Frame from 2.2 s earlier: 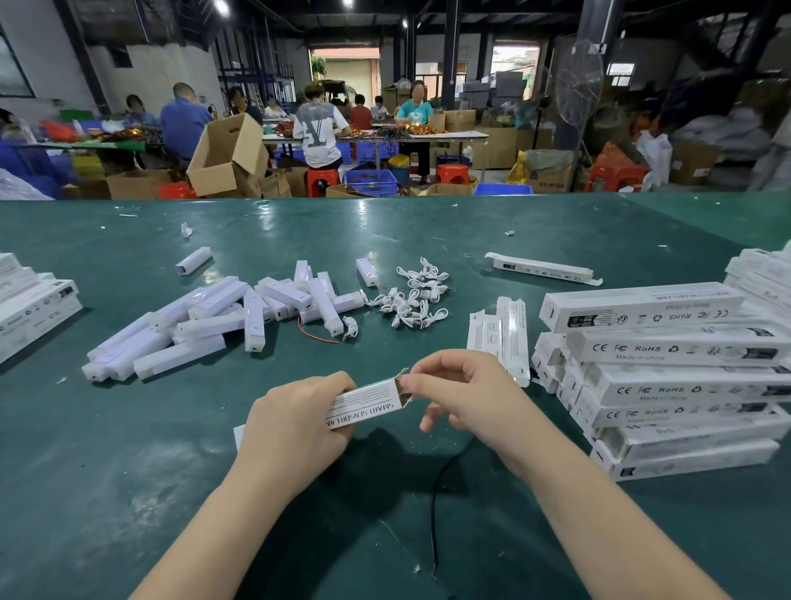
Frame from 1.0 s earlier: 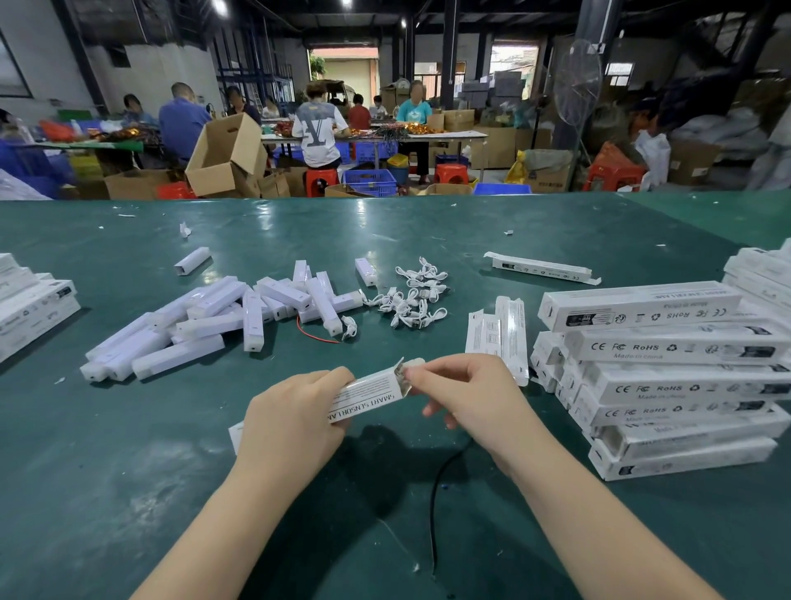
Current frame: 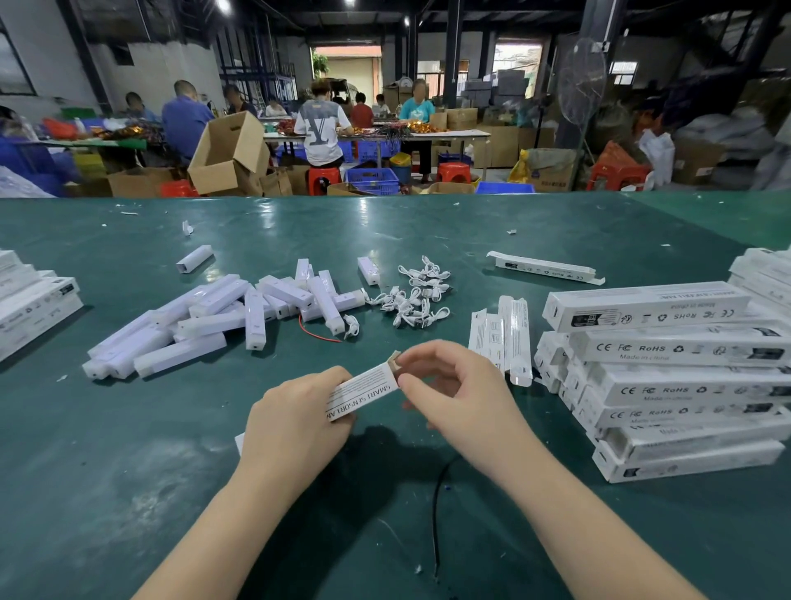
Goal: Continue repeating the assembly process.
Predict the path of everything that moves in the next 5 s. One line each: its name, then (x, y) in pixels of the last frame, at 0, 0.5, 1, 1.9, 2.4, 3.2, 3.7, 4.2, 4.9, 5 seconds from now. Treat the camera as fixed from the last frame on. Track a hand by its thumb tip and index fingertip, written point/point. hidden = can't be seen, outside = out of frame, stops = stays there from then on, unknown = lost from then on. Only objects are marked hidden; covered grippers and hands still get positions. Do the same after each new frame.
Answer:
white printed lamp box: (329, 406) (327, 402) (321, 393) (330, 400) (327, 394) (485, 336) (600, 302) (643, 310) (620, 299) (644, 301)
left hand: (340, 399)/(345, 396) (342, 402)/(349, 400) (338, 399)/(344, 398) (349, 400)/(356, 392) (340, 408)/(361, 395) (395, 414)/(395, 370) (385, 422)/(396, 394) (380, 418)/(393, 420) (378, 422)/(391, 430) (379, 424)/(390, 431)
right hand: (401, 380)/(389, 373) (397, 369)/(384, 363) (381, 394)/(367, 343) (390, 361)/(380, 343) (350, 409)/(355, 332) (407, 343)/(403, 325) (469, 298)/(502, 269) (485, 327)/(506, 346) (505, 306)/(507, 318) (516, 297)/(500, 315)

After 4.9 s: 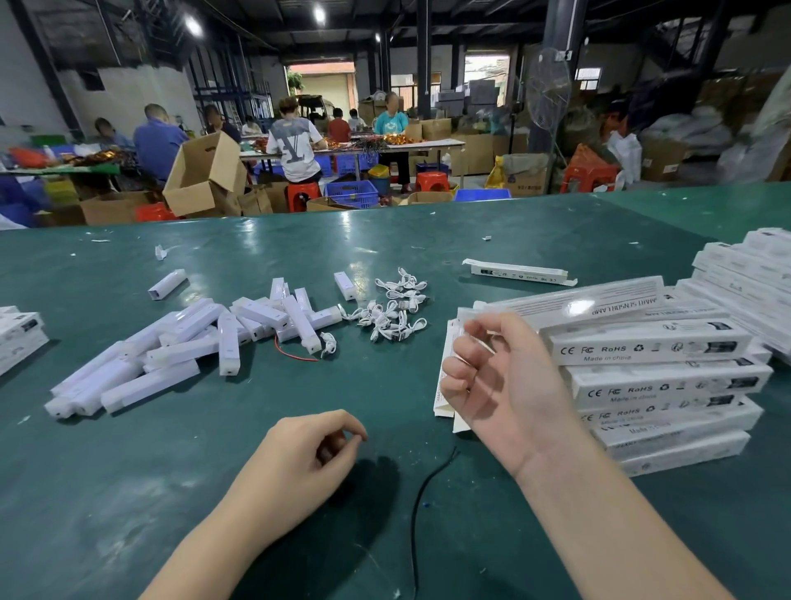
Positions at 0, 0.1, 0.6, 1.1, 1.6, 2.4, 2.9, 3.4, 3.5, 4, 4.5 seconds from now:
white printed lamp box: (571, 306) (594, 306) stops
white printed lamp box: (445, 369) (445, 369) (445, 369) (421, 364) (303, 402) (265, 400) (241, 394) (249, 398) stops
left hand: (353, 442)/(366, 450) (354, 444)/(365, 451) (352, 447)/(367, 453) (353, 443)/(365, 450) (304, 371)/(317, 368) (285, 356)/(308, 365) (240, 343)/(268, 366) (259, 348)/(288, 366) (258, 349)/(285, 366) (262, 346)/(291, 366) (262, 353)/(290, 370)
right hand: (469, 317)/(472, 329) (480, 307)/(465, 326) (427, 346)/(417, 354) (447, 394)/(434, 381) (347, 398)/(344, 404) (342, 401)/(337, 409) (327, 431)/(342, 433) (328, 422)/(345, 433) (324, 425)/(336, 441) (325, 423)/(346, 413) (327, 418)/(342, 406)

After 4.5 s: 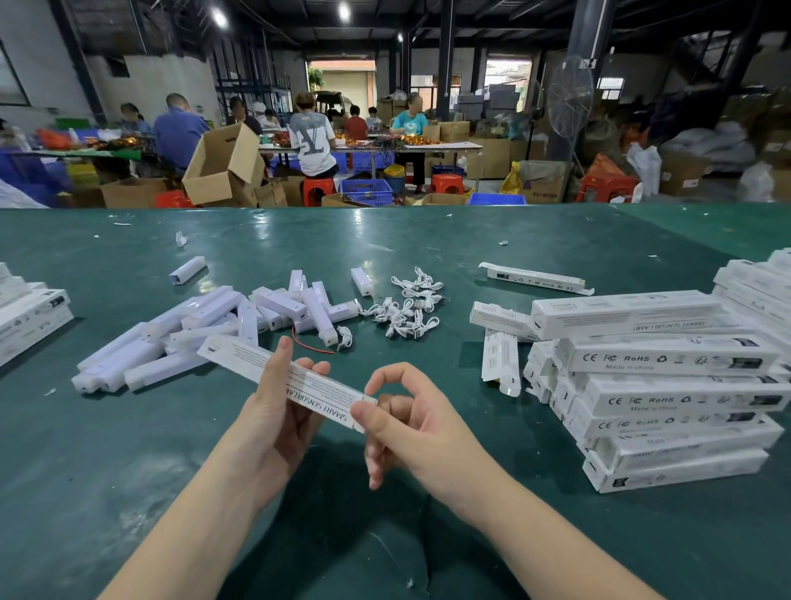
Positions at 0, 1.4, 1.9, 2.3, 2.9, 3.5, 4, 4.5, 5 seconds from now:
white printed lamp box: (290, 382) (302, 383) (306, 391) (296, 387) (304, 400) (304, 396) (311, 396) (278, 383) (295, 394)
left hand: (289, 341)/(312, 359) (311, 343)/(335, 359) (328, 359)/(349, 373) (315, 351)/(325, 364) (329, 374)/(331, 385) (330, 367)/(337, 377) (333, 362)/(345, 380) (303, 354)/(311, 363) (320, 361)/(325, 375)
right hand: (351, 408)/(365, 398) (356, 399)/(344, 359) (350, 403)/(316, 381) (374, 387)/(358, 365) (351, 424)/(340, 378) (357, 411)/(336, 395) (344, 418)/(330, 401) (351, 422)/(354, 419) (357, 451)/(364, 452)

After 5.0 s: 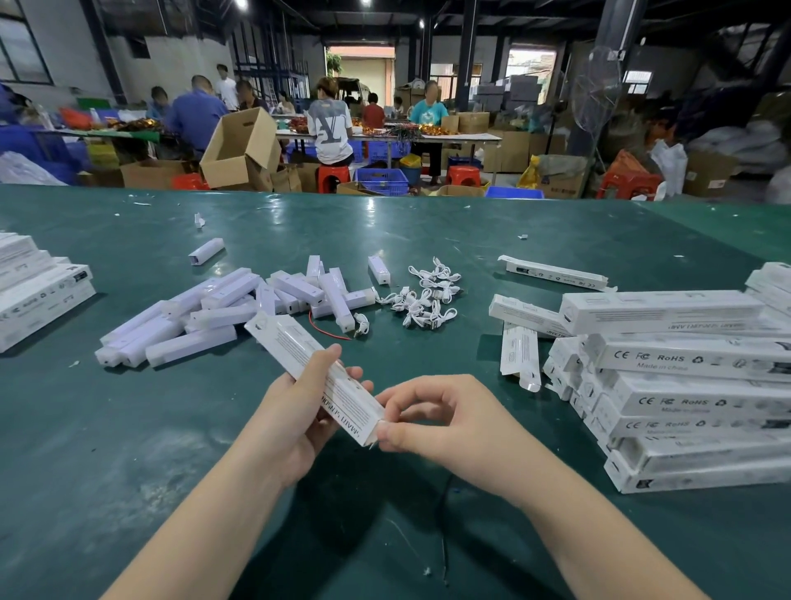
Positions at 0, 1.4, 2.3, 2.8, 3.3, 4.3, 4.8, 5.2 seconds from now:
white printed lamp box: (316, 377) (290, 388) (325, 371) (319, 382) (301, 377) (323, 378) (344, 371) (256, 366)
left hand: (340, 346)/(345, 360) (299, 343)/(315, 381) (356, 350)/(354, 371) (348, 357)/(351, 382) (324, 342)/(327, 363) (348, 355)/(356, 373) (380, 362)/(372, 370) (272, 348)/(283, 351)
right hand: (377, 437)/(386, 438) (330, 457)/(354, 441) (335, 444)/(374, 424) (349, 427)/(338, 414) (350, 428)/(354, 419) (334, 444)/(340, 409) (328, 451)/(357, 350) (333, 326)/(332, 298)

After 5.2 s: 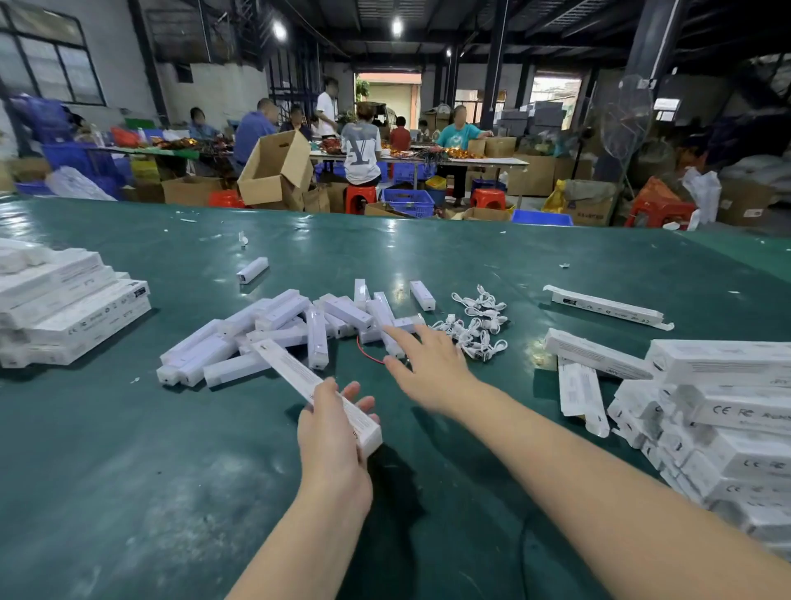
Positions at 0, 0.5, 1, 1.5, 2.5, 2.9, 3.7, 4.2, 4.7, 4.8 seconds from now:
white printed lamp box: (318, 395) (337, 370) (392, 394) (387, 401) (378, 380) (339, 385) (409, 422) (417, 435) (427, 424) (428, 426)
white LED lamp bar: (386, 325) (417, 344) (567, 384) (548, 421) hidden hidden hidden hidden hidden hidden
coiled white USB cable: (418, 357) (418, 357) (418, 357) (418, 357) (418, 357) (413, 356) (461, 442) (471, 455) (550, 383) (537, 395)
left hand: (335, 378)/(343, 380) (354, 352)/(357, 356) (414, 401)/(390, 402) (397, 414)/(390, 403) (418, 364)/(408, 377) (361, 362)/(355, 385) (470, 439)/(452, 435) (477, 458)/(449, 452) (431, 434)/(406, 439) (430, 437)/(412, 435)
right hand: (388, 355)/(386, 325) (438, 359)/(426, 359) (601, 423)/(590, 383) (576, 428)/(563, 421) (475, 437)/(460, 402) (413, 380)/(404, 369) (448, 472)/(456, 395) (455, 477)/(461, 432) (549, 394)/(558, 379) (526, 407)/(544, 392)

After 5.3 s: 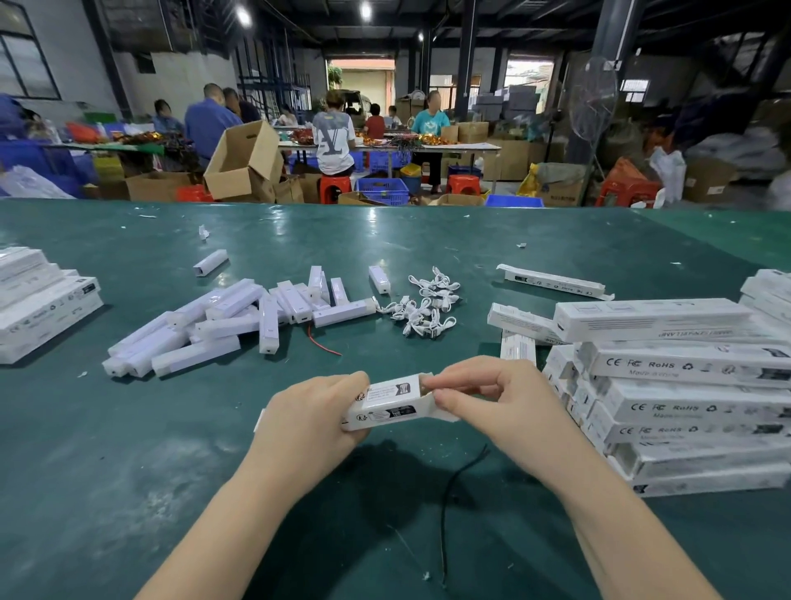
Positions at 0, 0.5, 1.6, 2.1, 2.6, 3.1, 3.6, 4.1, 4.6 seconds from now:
white printed lamp box: (355, 409) (353, 405) (360, 405) (368, 414) (369, 411) (424, 364) (418, 366) (654, 334) (696, 326)
left hand: (350, 434)/(344, 414) (360, 423)/(342, 410) (356, 443)/(352, 408) (359, 444)/(364, 418) (383, 407)/(370, 407) (369, 383)/(356, 336) (358, 382)/(358, 351) (388, 384)/(396, 350) (382, 390)/(404, 381)
right hand: (432, 395)/(420, 386) (424, 389)/(414, 381) (425, 378)/(416, 349) (438, 379)/(428, 341) (428, 386)/(427, 321) (522, 340)/(497, 296) (428, 372)/(436, 305) (661, 333)/(644, 311) (539, 344)/(548, 298)

